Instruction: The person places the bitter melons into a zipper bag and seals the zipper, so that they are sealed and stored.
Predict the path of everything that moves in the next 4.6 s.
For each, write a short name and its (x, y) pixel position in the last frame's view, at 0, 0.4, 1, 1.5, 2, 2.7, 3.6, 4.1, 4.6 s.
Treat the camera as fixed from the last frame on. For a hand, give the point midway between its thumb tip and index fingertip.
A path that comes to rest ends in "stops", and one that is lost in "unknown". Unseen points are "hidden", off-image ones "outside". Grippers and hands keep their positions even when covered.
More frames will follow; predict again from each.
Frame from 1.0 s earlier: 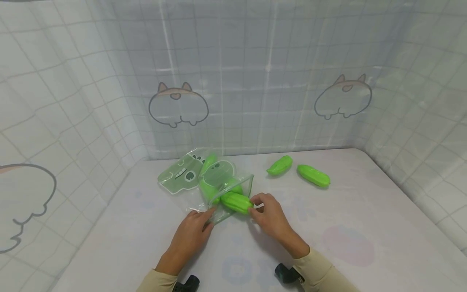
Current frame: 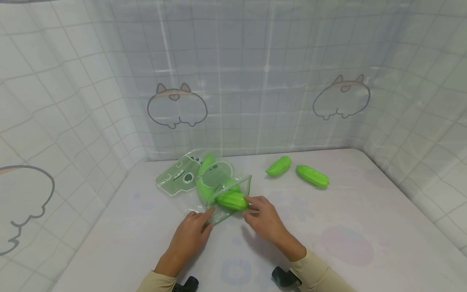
green bitter melon: (232, 200) (228, 200) (226, 200) stops
right hand: (238, 206) (234, 211) (228, 216) (226, 215) (223, 215) (222, 216) (252, 201) (273, 192) (288, 185)

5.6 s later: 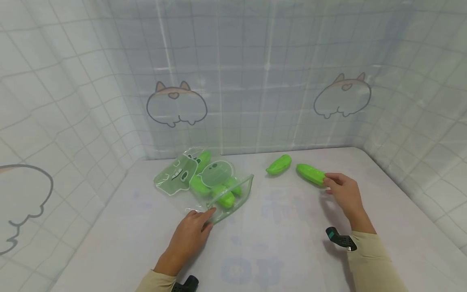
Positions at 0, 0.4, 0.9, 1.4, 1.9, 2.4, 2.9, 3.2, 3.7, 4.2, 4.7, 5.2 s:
green bitter melon: (312, 174) (312, 174) (312, 174) (312, 174) (312, 175) (312, 176) (313, 175) (314, 175) (311, 174) (305, 176) (299, 179) (292, 181)
right hand: (322, 177) (329, 177) (328, 177) (321, 174) (319, 175) (318, 174) (316, 176) (317, 176) (315, 176) (308, 179) (301, 182) (295, 184)

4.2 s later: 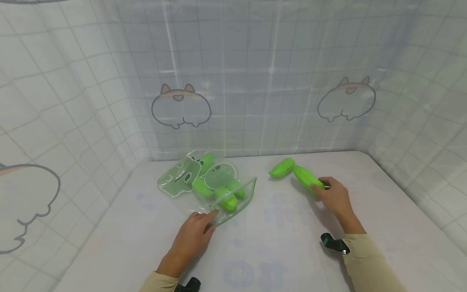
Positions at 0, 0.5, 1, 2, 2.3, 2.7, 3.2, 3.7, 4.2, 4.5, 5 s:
green bitter melon: (309, 179) (302, 182) (296, 183) (288, 185) (285, 186) (282, 186) (279, 190) (274, 194) (263, 200) (259, 202) (256, 204)
right hand: (312, 182) (305, 185) (298, 187) (288, 187) (286, 189) (282, 190) (279, 194) (275, 198) (265, 204) (261, 206) (257, 206)

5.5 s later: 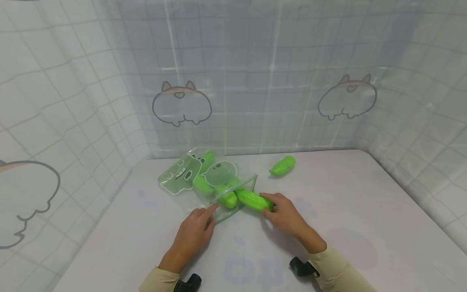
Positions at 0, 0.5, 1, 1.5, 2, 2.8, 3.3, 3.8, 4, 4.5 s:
green bitter melon: (255, 201) (249, 201) (246, 202) (244, 200) (242, 198) (243, 195) (238, 193) (236, 191) stops
right hand: (256, 204) (251, 206) (247, 207) (245, 207) (244, 203) (248, 201) (241, 204) (235, 206) (233, 207) (231, 210)

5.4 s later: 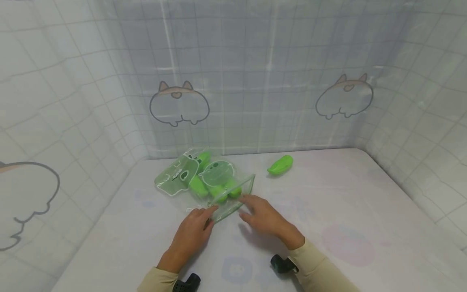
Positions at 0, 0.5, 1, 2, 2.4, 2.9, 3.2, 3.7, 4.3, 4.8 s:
green bitter melon: (280, 165) (280, 165) (280, 165) (280, 165) (280, 165) (281, 166) (280, 166) (282, 167) (284, 170) (281, 180)
right hand: (233, 208) (256, 196) (271, 184) (287, 169) (288, 163) (286, 159) (284, 159) (286, 160) (288, 165) (283, 174)

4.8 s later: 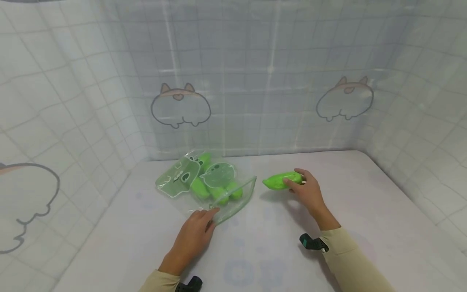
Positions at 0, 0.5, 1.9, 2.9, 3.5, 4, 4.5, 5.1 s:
green bitter melon: (283, 181) (273, 190) (244, 203) (234, 207) (232, 210) (231, 207) (229, 205) (225, 204)
right hand: (285, 175) (274, 186) (246, 200) (238, 207) (234, 212) (232, 208) (228, 206) (225, 205)

